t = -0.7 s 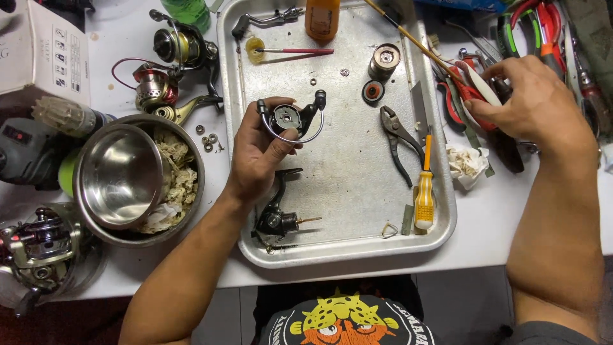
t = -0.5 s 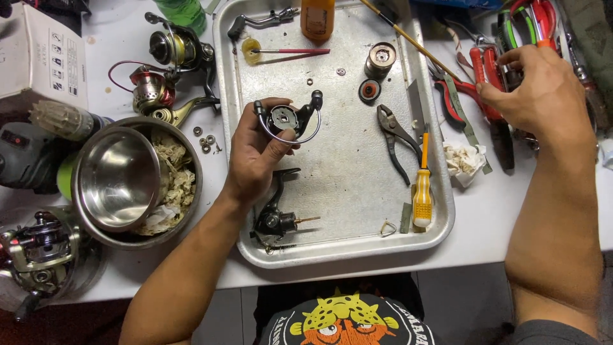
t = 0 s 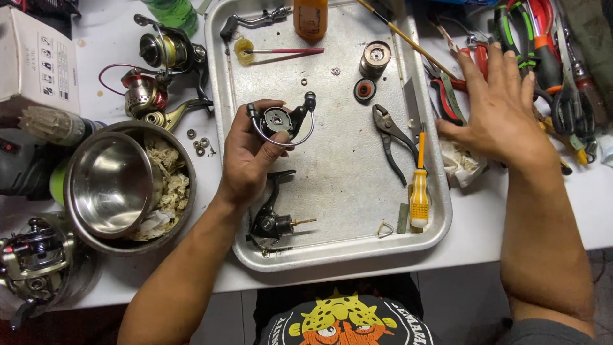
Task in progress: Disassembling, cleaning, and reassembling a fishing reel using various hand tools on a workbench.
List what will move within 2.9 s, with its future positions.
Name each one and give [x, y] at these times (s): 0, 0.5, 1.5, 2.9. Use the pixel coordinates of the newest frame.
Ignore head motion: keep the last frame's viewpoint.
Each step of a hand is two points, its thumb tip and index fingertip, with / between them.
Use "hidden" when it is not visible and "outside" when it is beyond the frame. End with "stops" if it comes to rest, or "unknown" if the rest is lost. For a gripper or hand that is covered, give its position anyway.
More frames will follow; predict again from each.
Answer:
black reel rotor with wire bail: [280, 120] [280, 120] [280, 118] [264, 108]
black-handled scissors: [571, 96] [569, 95] [574, 82] [574, 82]
left hand: [286, 136]/[280, 107] [285, 135]/[280, 107] [286, 133]/[280, 105] [273, 119]/[265, 99]
right hand: [438, 128]/[466, 51] [601, 64]/[598, 52] [511, 103]/[511, 99] [436, 113]/[435, 80]

